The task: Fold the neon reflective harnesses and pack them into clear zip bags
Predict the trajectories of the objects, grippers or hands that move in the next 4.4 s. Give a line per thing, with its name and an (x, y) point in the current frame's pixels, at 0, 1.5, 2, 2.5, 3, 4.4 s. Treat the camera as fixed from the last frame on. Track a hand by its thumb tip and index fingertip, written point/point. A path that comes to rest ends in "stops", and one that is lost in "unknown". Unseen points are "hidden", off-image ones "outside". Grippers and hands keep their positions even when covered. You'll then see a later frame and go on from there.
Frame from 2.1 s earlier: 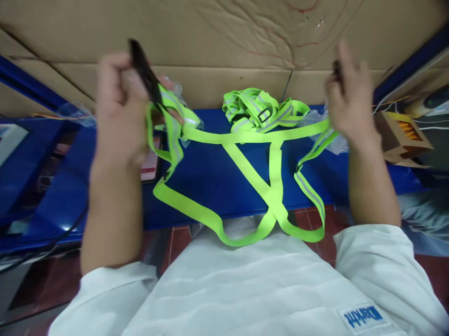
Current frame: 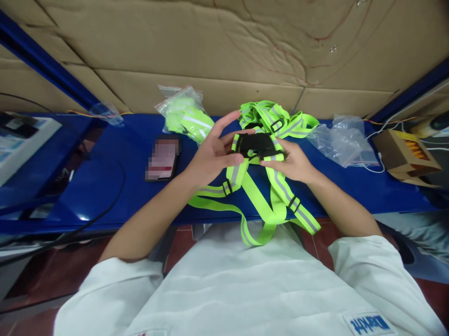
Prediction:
neon reflective harness: (258, 182) (256, 180) (256, 181) (261, 181) (255, 178) (261, 172)
left hand: (249, 156)/(244, 118) (268, 164)/(263, 154) (269, 184)/(270, 178) (278, 193)/(279, 190) (265, 186)/(262, 186) (272, 192)/(277, 187)
right hand: (260, 167)/(257, 147) (261, 139)/(241, 143) (264, 140)/(265, 149) (271, 133)/(276, 142) (265, 146)/(260, 148) (263, 139)/(257, 146)

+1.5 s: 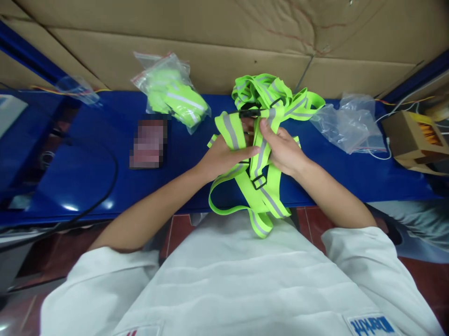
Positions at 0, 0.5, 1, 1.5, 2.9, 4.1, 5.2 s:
neon reflective harness: (253, 168) (253, 169) (257, 170) (251, 167) (258, 160) (259, 163) (255, 142)
left hand: (266, 150)/(260, 139) (267, 173)/(267, 166) (276, 184)/(277, 180) (262, 176)/(259, 175) (270, 183)/(275, 177) (263, 180)/(265, 172) (268, 178)/(264, 166)
right hand: (258, 121)/(236, 126) (262, 121)/(263, 133) (271, 112)/(276, 124) (263, 128)/(258, 131) (261, 119)/(253, 129) (251, 126)/(248, 130) (242, 127)/(247, 111)

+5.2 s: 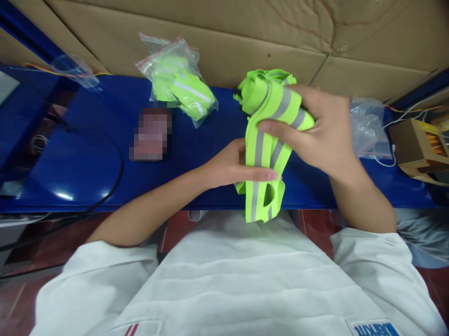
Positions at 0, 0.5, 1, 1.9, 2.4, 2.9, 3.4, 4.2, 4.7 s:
neon reflective harness: (270, 140) (275, 107) (276, 114) (268, 97) (259, 119) (253, 157) (260, 161) (274, 141) (268, 144)
left hand: (281, 179)/(275, 166) (274, 146)/(271, 119) (267, 142)/(262, 135) (260, 143)/(257, 126) (269, 174)/(264, 160) (266, 172)/(258, 162) (277, 166)/(270, 156) (281, 176)/(282, 146) (256, 131)/(259, 133)
right hand: (260, 123)/(264, 107) (265, 76)/(283, 93) (267, 73)/(289, 96) (267, 44)/(265, 68) (253, 78)/(263, 101) (260, 119)/(255, 109) (252, 143)/(252, 117) (283, 102)/(287, 119) (276, 114)/(286, 111)

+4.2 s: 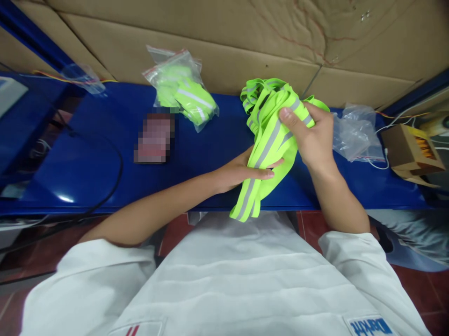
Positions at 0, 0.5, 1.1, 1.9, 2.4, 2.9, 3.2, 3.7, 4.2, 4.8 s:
neon reflective harness: (272, 145) (267, 147) (271, 147) (265, 153) (253, 148) (254, 158) (253, 161) (263, 142) (261, 144) (252, 137)
left hand: (279, 178)/(280, 150) (256, 135)/(259, 137) (276, 175)/(275, 157) (269, 187)/(267, 180) (269, 169)/(266, 160) (274, 174)/(273, 154) (272, 179)/(268, 185) (273, 174)/(270, 174) (270, 179)/(272, 156) (268, 162)/(261, 127)
right hand: (280, 109)/(285, 124) (274, 120)/(283, 117) (276, 115)/(277, 127) (264, 132)/(252, 145) (260, 147)/(252, 129) (254, 140)/(248, 124) (245, 155)/(246, 133) (272, 123)/(259, 130) (267, 119)/(252, 129) (282, 109)/(263, 118)

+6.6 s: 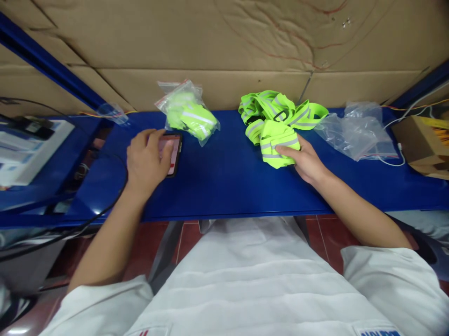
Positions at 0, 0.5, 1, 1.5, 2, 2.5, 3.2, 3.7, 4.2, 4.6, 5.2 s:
neon reflective harness: (279, 145) (405, 157) (419, 208) (349, 176) (301, 177) (277, 180) (267, 176) (261, 175) (261, 188) (269, 184) (268, 191)
clear zip bag: (347, 135) (347, 135) (340, 154) (261, 182) (234, 181) (230, 182) (232, 181) (229, 187) (231, 201) (238, 200) (242, 204)
left hand: (177, 145)/(168, 130) (296, 158)/(305, 144) (334, 157)/(334, 149) (284, 209)/(302, 163) (270, 207)/(273, 157) (271, 203)/(277, 153) (264, 200)/(271, 155) (268, 192)/(266, 146) unknown
right hand: (274, 148)/(275, 134) (390, 169)/(407, 151) (409, 212)/(431, 196) (337, 185)/(360, 165) (296, 188)/(306, 167) (292, 187)/(270, 174) (276, 181)/(261, 177) (261, 183)/(257, 165) (257, 168)/(258, 171) (266, 161)/(267, 164) (261, 171)/(269, 175)

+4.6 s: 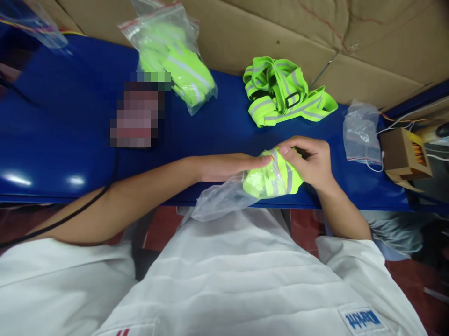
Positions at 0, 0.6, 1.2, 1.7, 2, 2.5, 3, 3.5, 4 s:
neon reflective harness: (274, 175) (271, 184) (271, 193) (262, 175) (247, 189) (246, 192) (260, 171) (247, 169) (246, 176)
clear zip bag: (237, 190) (242, 196) (245, 203) (247, 184) (247, 183) (249, 184) (259, 166) (246, 164) (246, 171)
left hand: (275, 155)/(278, 179) (280, 174)/(273, 186) (278, 186)/(266, 192) (278, 158)/(276, 163) (276, 148)/(275, 156) (279, 143)/(279, 157) (263, 122)/(263, 142) (255, 134)/(248, 130) (258, 145)/(250, 140)
right hand: (277, 150)/(275, 154) (268, 160)/(275, 165) (262, 168)/(267, 173) (292, 143)/(278, 150) (283, 163)/(267, 150) (278, 175)/(260, 143) (293, 136)/(286, 128) (281, 128)/(282, 135) (272, 139)/(274, 143)

